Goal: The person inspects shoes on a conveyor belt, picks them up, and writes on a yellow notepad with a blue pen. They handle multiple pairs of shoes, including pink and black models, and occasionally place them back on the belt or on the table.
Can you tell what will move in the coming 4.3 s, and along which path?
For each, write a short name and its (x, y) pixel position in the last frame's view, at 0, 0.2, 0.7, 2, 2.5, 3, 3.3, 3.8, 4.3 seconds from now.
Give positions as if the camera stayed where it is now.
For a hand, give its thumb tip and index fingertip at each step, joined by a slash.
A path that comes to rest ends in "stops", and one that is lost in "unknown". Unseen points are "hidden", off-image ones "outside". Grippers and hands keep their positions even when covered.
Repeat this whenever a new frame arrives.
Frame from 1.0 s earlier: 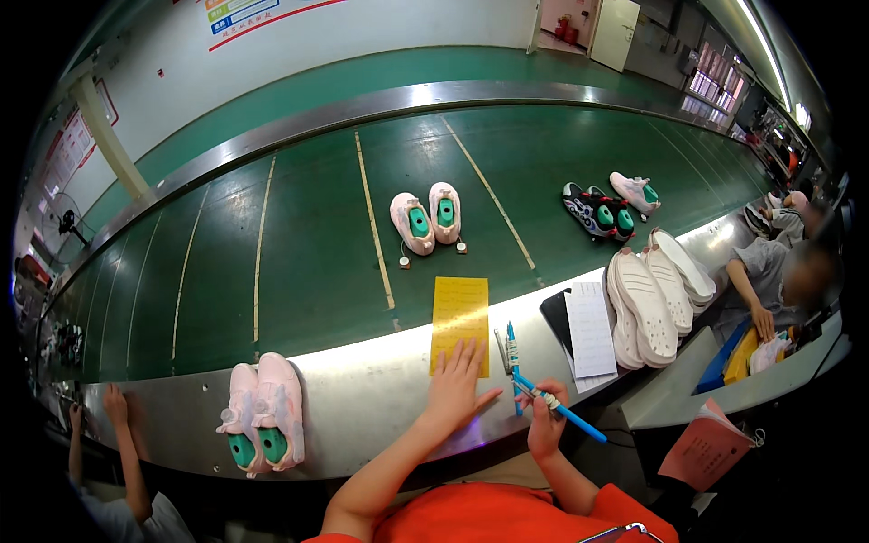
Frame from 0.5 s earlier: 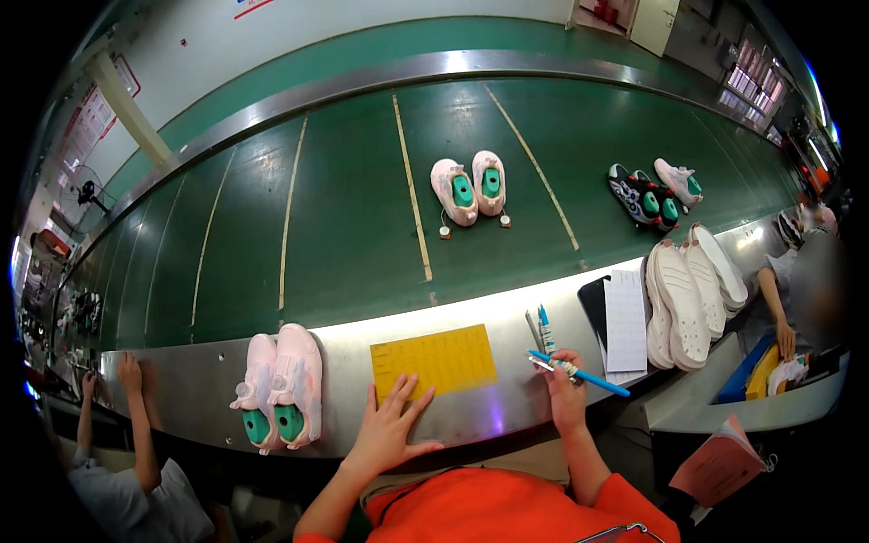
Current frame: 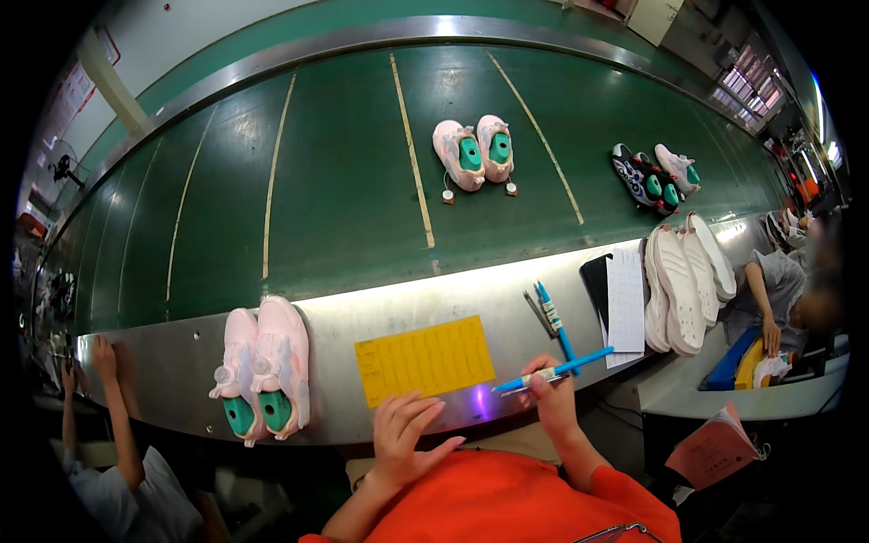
blue pen with taped band: (554, 372) (528, 388) (529, 427) (501, 441) (455, 444) (449, 473) (443, 473) (435, 469) (423, 457)
left hand: (454, 437)/(438, 401) (481, 436)/(469, 395) (477, 425)/(482, 412) (451, 430)/(453, 432) (436, 432)/(433, 425) (426, 465)/(455, 456) (423, 473)/(445, 456) (420, 468)/(435, 451) (394, 461)/(410, 444)
right hand: (530, 376)/(529, 370) (496, 405)/(504, 394) (486, 430)/(497, 416) (459, 448)/(475, 424) (468, 428)/(430, 449) (455, 456)/(432, 477) (444, 459)/(428, 479) (428, 456)/(427, 476) (430, 438)/(401, 456)

